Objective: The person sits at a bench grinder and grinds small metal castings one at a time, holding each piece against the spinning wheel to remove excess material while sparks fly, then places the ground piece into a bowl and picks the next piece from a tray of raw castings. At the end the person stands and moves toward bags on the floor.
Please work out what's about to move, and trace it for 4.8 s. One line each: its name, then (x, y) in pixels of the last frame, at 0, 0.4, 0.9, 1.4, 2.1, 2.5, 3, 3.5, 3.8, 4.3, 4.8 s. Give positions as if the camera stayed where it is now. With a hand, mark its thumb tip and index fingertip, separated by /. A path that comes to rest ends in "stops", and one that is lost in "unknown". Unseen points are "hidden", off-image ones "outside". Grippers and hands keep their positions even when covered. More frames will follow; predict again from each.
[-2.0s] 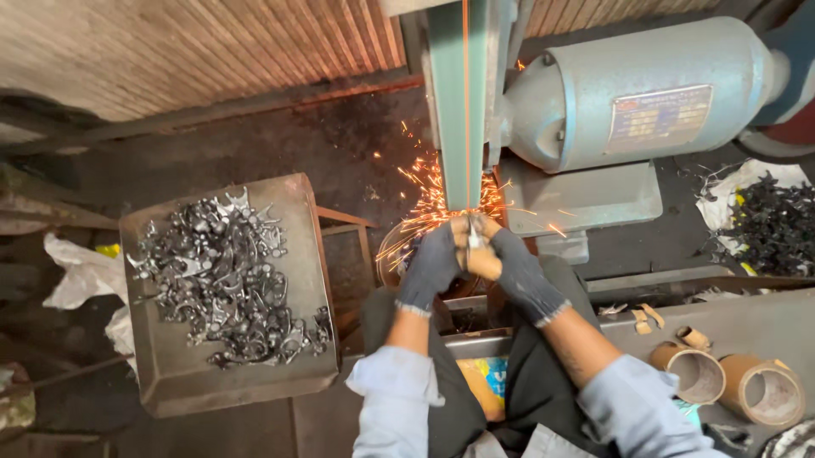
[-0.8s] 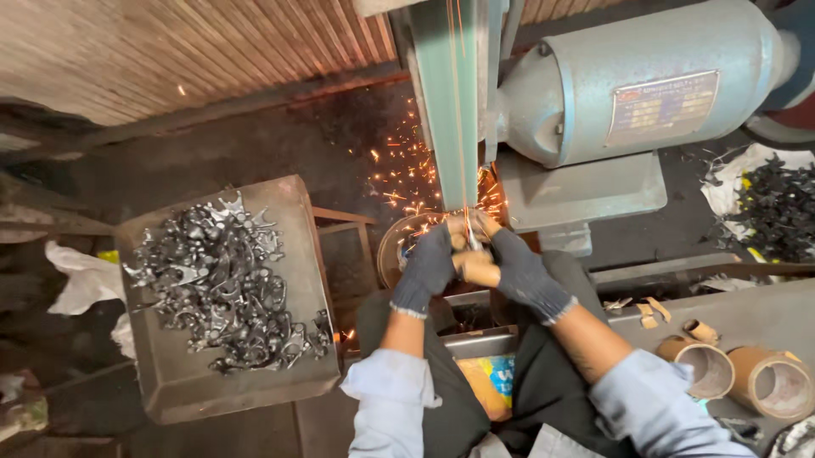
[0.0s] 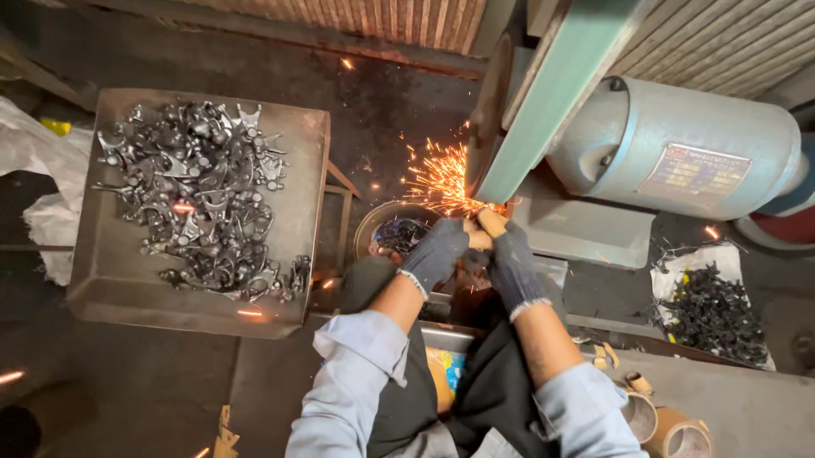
small forked metal casting: (476, 221) (501, 209) hidden hidden hidden hidden hidden hidden hidden hidden hidden
small forked metal casting: hidden hidden (303, 262) (428, 266) (468, 205) (479, 208) (495, 206) (493, 230) (467, 206) (473, 211) (493, 211)
left hand: (485, 244)/(487, 245) (509, 212)/(515, 226) (303, 261)/(303, 253) (418, 287)/(402, 254) (464, 217)/(452, 223) (472, 214)/(477, 214) (490, 212)/(496, 208) (480, 248)/(473, 235) (468, 224)/(461, 217) (473, 225)/(466, 220) (476, 226)/(487, 230)
right hand: (486, 214)/(474, 222) (527, 196)/(506, 207) (471, 252)/(472, 233) (445, 262)/(441, 239) (478, 196)/(457, 197) (489, 218)/(480, 214) (503, 211)/(499, 209) (491, 235)/(509, 212) (474, 204)/(464, 210) (484, 204)/(469, 208) (484, 218)/(489, 212)

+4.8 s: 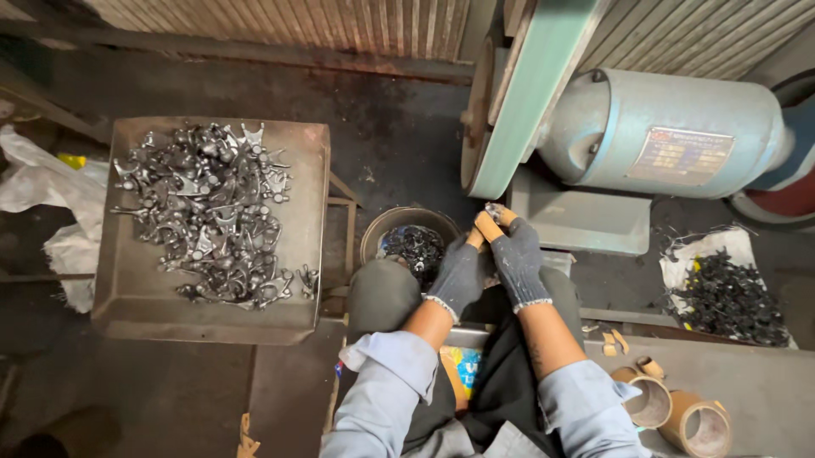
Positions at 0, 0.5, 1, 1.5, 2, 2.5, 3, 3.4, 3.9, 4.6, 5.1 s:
small forked metal casting: (492, 211) (469, 207) (487, 211) (490, 210) (503, 210) (490, 248) (476, 221) (486, 258) (481, 213) (473, 224) (474, 222)
left hand: (476, 227)/(487, 230) (468, 213)/(466, 210) (488, 215)/(486, 214) (493, 215)/(488, 215) (497, 222)/(496, 217) (485, 271)/(490, 231) (478, 237)/(483, 228) (483, 286)/(469, 235) (485, 229)/(493, 224) (480, 263)/(480, 226) (487, 241)/(488, 243)
right hand: (483, 218)/(487, 212) (481, 209)/(470, 218) (498, 209)/(489, 222) (503, 210)/(493, 217) (510, 218)/(500, 210) (491, 260)/(487, 232) (470, 233)/(463, 218) (481, 274)/(478, 256) (474, 243)/(471, 220) (477, 233)/(464, 226) (489, 215)/(480, 221)

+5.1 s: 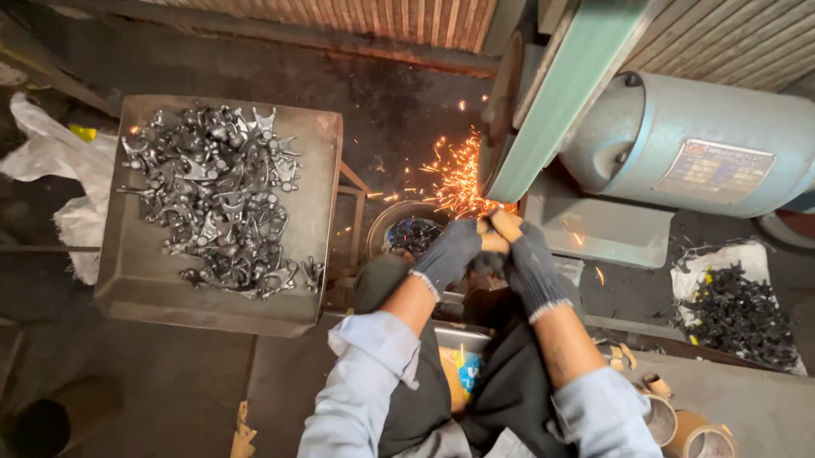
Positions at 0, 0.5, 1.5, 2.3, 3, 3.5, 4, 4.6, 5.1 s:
small forked metal casting: (488, 223) (526, 209) hidden hidden hidden hidden hidden hidden hidden
small forked metal casting: (312, 271) (312, 271) (474, 274) (501, 207) (515, 216) (479, 204) (485, 213) (499, 208) (481, 210)
left hand: (499, 243)/(500, 245) (523, 225)/(517, 221) (479, 289)/(466, 273) (482, 216)/(487, 212) (507, 239)/(502, 222) (477, 224)/(473, 216) (483, 227)/(472, 228) (482, 220)/(503, 231) (476, 213)/(476, 212)
right hand: (504, 217)/(494, 222) (536, 200)/(525, 203) (481, 256)/(465, 268) (504, 218)/(498, 215) (520, 223)/(526, 202) (482, 207)/(473, 214) (497, 209)/(481, 209) (488, 209)/(490, 219) (489, 212)/(481, 220)

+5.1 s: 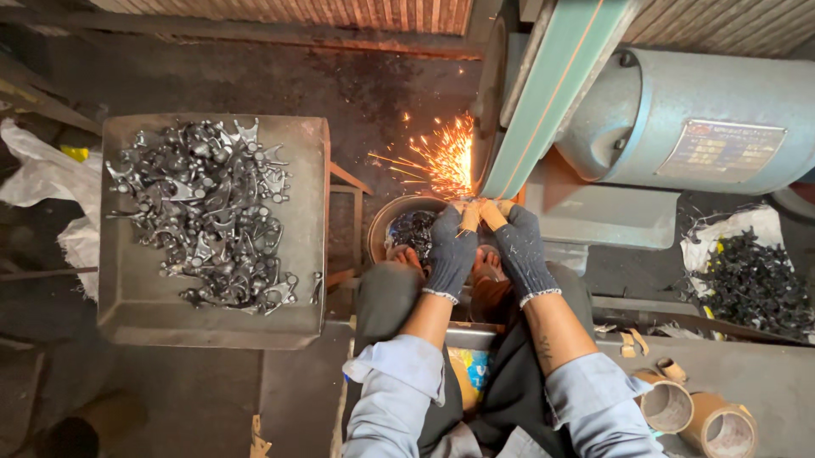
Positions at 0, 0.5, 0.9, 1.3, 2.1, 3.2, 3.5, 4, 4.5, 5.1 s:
small forked metal casting: (479, 204) (489, 204) (502, 204) (509, 202) (488, 217) (482, 209) (474, 209) (483, 212) (512, 215) (515, 214)
left hand: (474, 207)/(474, 205) (484, 208)/(483, 210) (496, 208)/(493, 209) (509, 216)/(501, 214) (486, 211)/(499, 208) (475, 205)/(488, 209) (468, 213)/(478, 217) (490, 247)/(488, 226) (504, 231)/(504, 242) (451, 237)/(436, 217)
right hand: (487, 205)/(480, 213) (497, 206)/(487, 209) (510, 205)/(497, 207) (522, 213)/(509, 208) (475, 226)/(474, 209) (475, 232)/(472, 207) (471, 225)/(466, 214) (482, 220)/(472, 216) (517, 209)/(506, 217) (539, 204)/(536, 193)

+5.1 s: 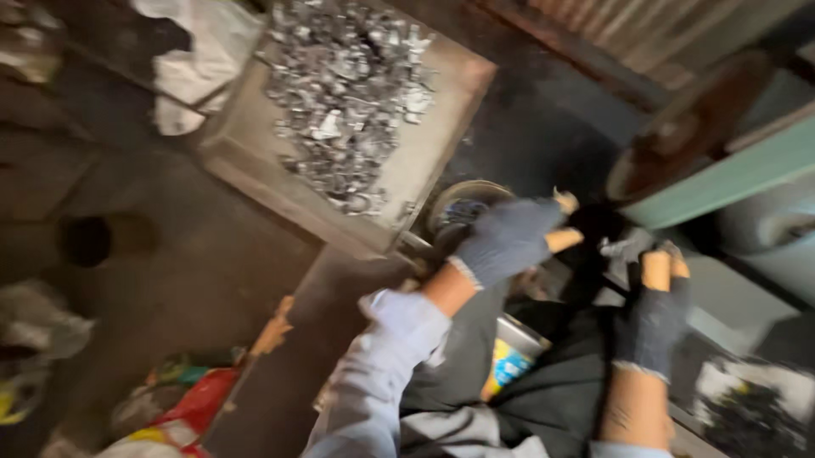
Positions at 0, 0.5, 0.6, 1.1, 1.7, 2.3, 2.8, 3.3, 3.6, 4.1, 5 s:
small forked metal casting: (405, 216) (473, 204) (543, 251) (583, 221) (610, 234) (614, 245) (584, 216) (591, 225) (606, 237) (588, 218) (606, 237)
left hand: (563, 238)/(554, 213) (478, 228)/(475, 216) (531, 259)/(525, 247) (575, 233)/(554, 231) (587, 239)/(583, 236) (597, 262)/(597, 242) (572, 232)/(567, 221) (577, 235)/(565, 228) (588, 242)/(592, 245) (579, 225)/(580, 220) (596, 244)/(586, 242)
right hand: (658, 253)/(657, 242) (523, 261)/(537, 237) (550, 250)/(546, 236) (575, 232)/(566, 221) (616, 243)/(598, 238) (632, 255)/(651, 235) (591, 220)/(572, 230) (609, 228)/(588, 218) (601, 242)/(598, 235) (596, 224)/(579, 229) (622, 239)/(601, 243)

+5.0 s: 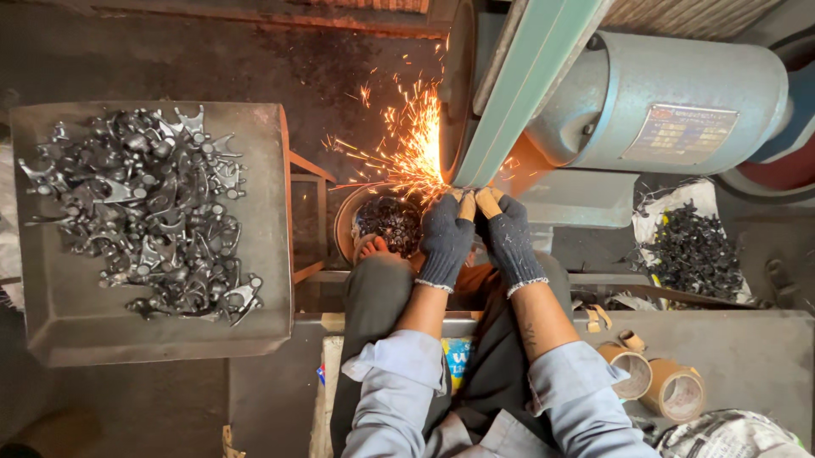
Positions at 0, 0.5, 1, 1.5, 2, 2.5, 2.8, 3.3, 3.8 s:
small forked metal casting: (471, 192) (447, 208) (460, 215) (450, 205) (457, 252) (445, 199) (452, 221) (448, 194) (478, 181)
left hand: (470, 199)/(462, 201) (452, 219)/(460, 201) (456, 237)/(461, 206) (450, 206)/(461, 202) (472, 274)/(467, 235) (450, 200)/(454, 198) (449, 252)/(457, 221) (447, 218)/(449, 214) (483, 193)/(491, 206)
right hand: (482, 188)/(470, 199) (452, 226)/(454, 220) (467, 261)/(454, 229) (440, 213)/(439, 194) (469, 254)/(448, 243) (442, 207)/(436, 206) (450, 233)/(446, 205) (451, 194)/(441, 201) (497, 168)/(486, 171)

